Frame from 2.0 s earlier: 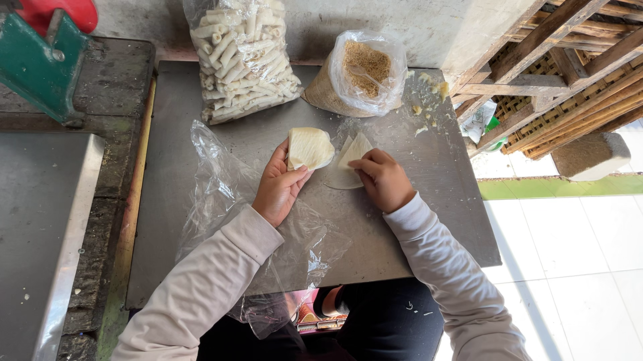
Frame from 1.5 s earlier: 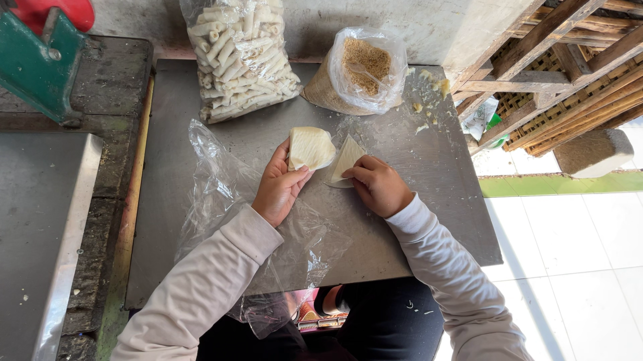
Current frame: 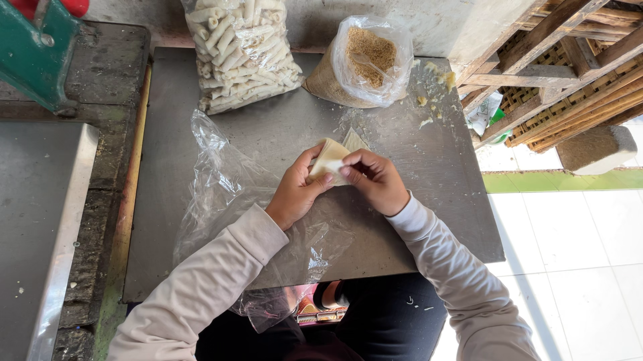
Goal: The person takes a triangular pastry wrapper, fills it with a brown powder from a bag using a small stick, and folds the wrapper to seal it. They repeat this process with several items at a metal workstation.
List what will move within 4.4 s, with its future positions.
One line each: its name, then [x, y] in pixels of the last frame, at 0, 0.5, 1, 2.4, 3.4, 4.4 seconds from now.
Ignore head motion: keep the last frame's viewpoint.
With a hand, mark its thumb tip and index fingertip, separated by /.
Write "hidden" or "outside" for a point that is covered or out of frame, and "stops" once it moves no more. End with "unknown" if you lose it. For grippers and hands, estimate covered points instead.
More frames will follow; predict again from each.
stack of triangular pastry wrappers: [328, 159] [311, 146] [315, 148] [318, 149] [322, 152] [336, 159]
triangular pastry wrapper: [338, 168] [361, 152] [350, 159] [358, 164] hidden hidden
triangular pastry wrapper: hidden hidden hidden [382, 136] [356, 163] hidden
left hand: [332, 174]/[328, 144] [307, 155]/[301, 131] [310, 157]/[305, 132] [314, 161]/[307, 134] [318, 163]/[311, 134] [333, 180]/[330, 145]
right hand: [344, 172]/[341, 168] [369, 159]/[366, 152] [359, 181]/[354, 175] [388, 140]/[387, 136] [355, 193]/[351, 185] [343, 181]/[341, 177]

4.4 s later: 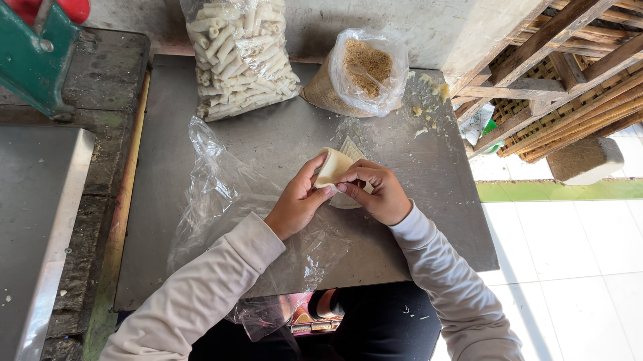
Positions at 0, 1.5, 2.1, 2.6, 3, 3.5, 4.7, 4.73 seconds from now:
stack of triangular pastry wrappers: [334, 167] [321, 162] [317, 160] [324, 163] [330, 170] [328, 172] [322, 166] [322, 166]
triangular pastry wrapper: hidden [373, 146] [350, 174] [352, 197] [352, 197] [352, 197] hidden hidden
triangular pastry wrapper: hidden hidden hidden hidden hidden [350, 162] [358, 186] [358, 186]
left hand: [330, 188]/[328, 153] [317, 170]/[311, 145] [311, 167]/[304, 142] [321, 177]/[314, 145] [334, 191]/[326, 152] [328, 179]/[323, 153] [320, 173]/[315, 147] [321, 173]/[315, 147]
right hand: [340, 189]/[338, 185] [391, 145]/[388, 141] [355, 200]/[347, 193] [345, 195]/[351, 175] [342, 183]/[343, 176] [359, 164]/[358, 159] [362, 215]/[359, 209] [361, 217]/[359, 209]

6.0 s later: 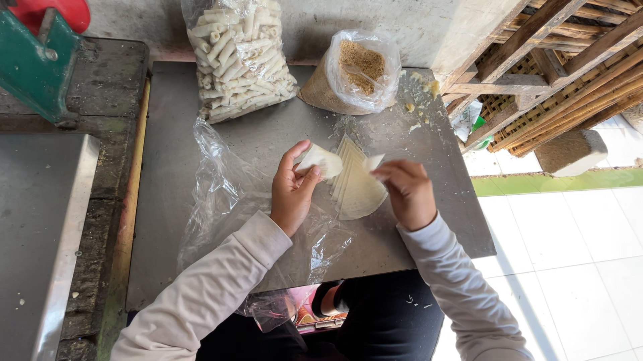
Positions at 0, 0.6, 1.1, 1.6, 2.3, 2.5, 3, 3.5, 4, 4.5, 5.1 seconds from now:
stack of triangular pastry wrappers: [320, 161] [324, 164] [341, 181] [338, 183] hidden hidden hidden hidden hidden hidden hidden
triangular pastry wrapper: [372, 165] [364, 192] [364, 205] [364, 205] hidden hidden hidden hidden hidden hidden hidden
triangular pastry wrapper: hidden hidden hidden [358, 177] [372, 197] [373, 202] hidden hidden hidden hidden hidden
triangular pastry wrapper: hidden hidden hidden hidden [334, 179] [336, 176] [377, 203] [383, 216] [386, 207] stops
left hand: [318, 170]/[308, 143] [321, 171]/[312, 144] [335, 193]/[333, 156] [341, 188]/[338, 161] [321, 184]/[318, 152] [322, 185]/[321, 152] [364, 219]/[367, 188] [370, 233]/[366, 205] [375, 233]/[366, 205] [372, 221]/[344, 186] [376, 216]/[347, 182]
right hand: [381, 177]/[375, 174] [375, 216]/[369, 210] [352, 212]/[363, 188] [364, 184]/[364, 178] [384, 215]/[375, 213] [380, 225]/[374, 222] [387, 196]/[375, 190] [387, 210]/[383, 193] [418, 173]/[414, 162] [417, 83]/[398, 71] [416, 84]/[411, 86]

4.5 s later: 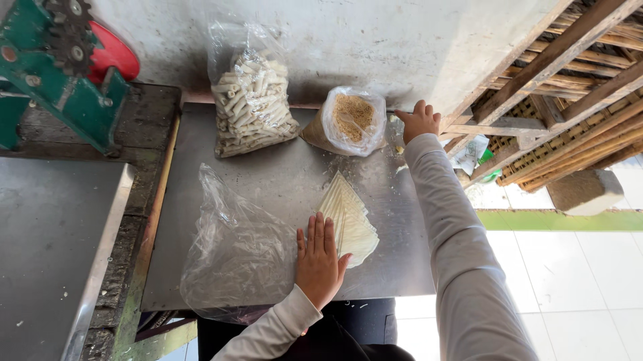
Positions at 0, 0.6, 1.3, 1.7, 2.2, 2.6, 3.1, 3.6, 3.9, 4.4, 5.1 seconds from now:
left hand: [351, 254]/[327, 220] [356, 250]/[330, 216] [349, 243]/[323, 215] stops
right hand: [412, 124]/[395, 113] [411, 126]/[407, 127] [380, 234]/[350, 230] [397, 190]/[375, 181] [419, 135]/[396, 122] [417, 130]/[402, 128] [377, 210]/[345, 203] [375, 205]/[348, 199] [373, 222]/[343, 229] [365, 200]/[338, 196] [372, 210]/[341, 205]

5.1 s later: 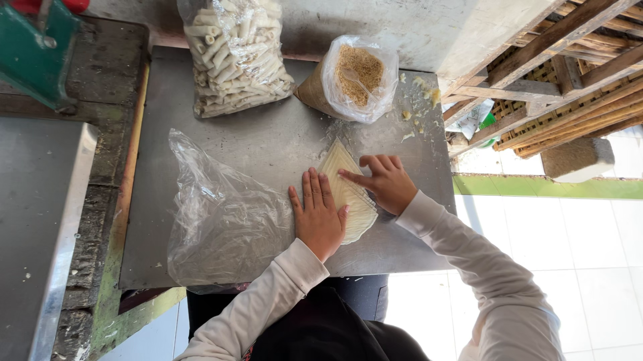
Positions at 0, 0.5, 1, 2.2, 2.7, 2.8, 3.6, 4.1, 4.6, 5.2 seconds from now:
small thin stick: hidden hidden hidden [370, 84] [370, 78] [370, 77] [386, 208] [369, 224] [386, 219] [366, 84]
left hand: [345, 205]/[320, 174] [346, 205]/[320, 175] [345, 205]/[320, 175] [338, 248]/[336, 224] [342, 242]/[338, 220] [341, 239]/[340, 219] [330, 233]/[327, 213] [331, 234]/[328, 210] [334, 231]/[329, 210] [342, 231]/[339, 212]
right hand: [370, 178]/[339, 172] [370, 168]/[337, 171] [361, 141]/[335, 131] [379, 84]/[382, 85] [383, 79]/[385, 79] [383, 79]/[384, 81] [406, 210]/[399, 209] [388, 224]/[383, 220] [411, 221]/[402, 217] [385, 85]/[403, 71]

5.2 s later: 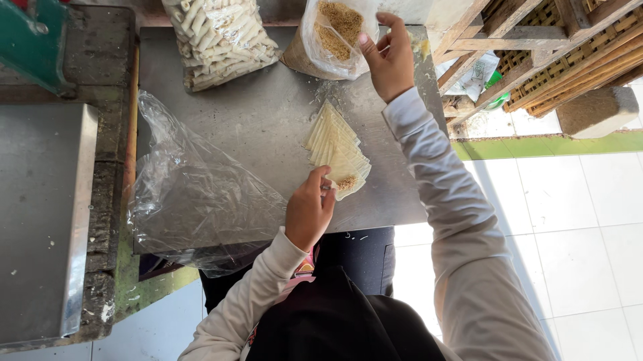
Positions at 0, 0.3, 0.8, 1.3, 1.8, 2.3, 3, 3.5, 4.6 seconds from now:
left hand: [333, 188]/[327, 170] [340, 188]/[331, 166] [341, 188]/[334, 162] [340, 188]/[332, 163] [340, 189]/[333, 165] [338, 188]/[340, 178] [337, 184]/[336, 174] [332, 181]/[331, 167] [333, 173]/[327, 163]
right hand: [360, 36]/[377, 20] [367, 155]/[368, 148] [362, 180]/[367, 178] [360, 181]/[363, 179] [349, 188]/[346, 180] [350, 194]/[344, 183] [350, 183]/[349, 175] [346, 182]/[348, 173] [342, 172]/[344, 166]

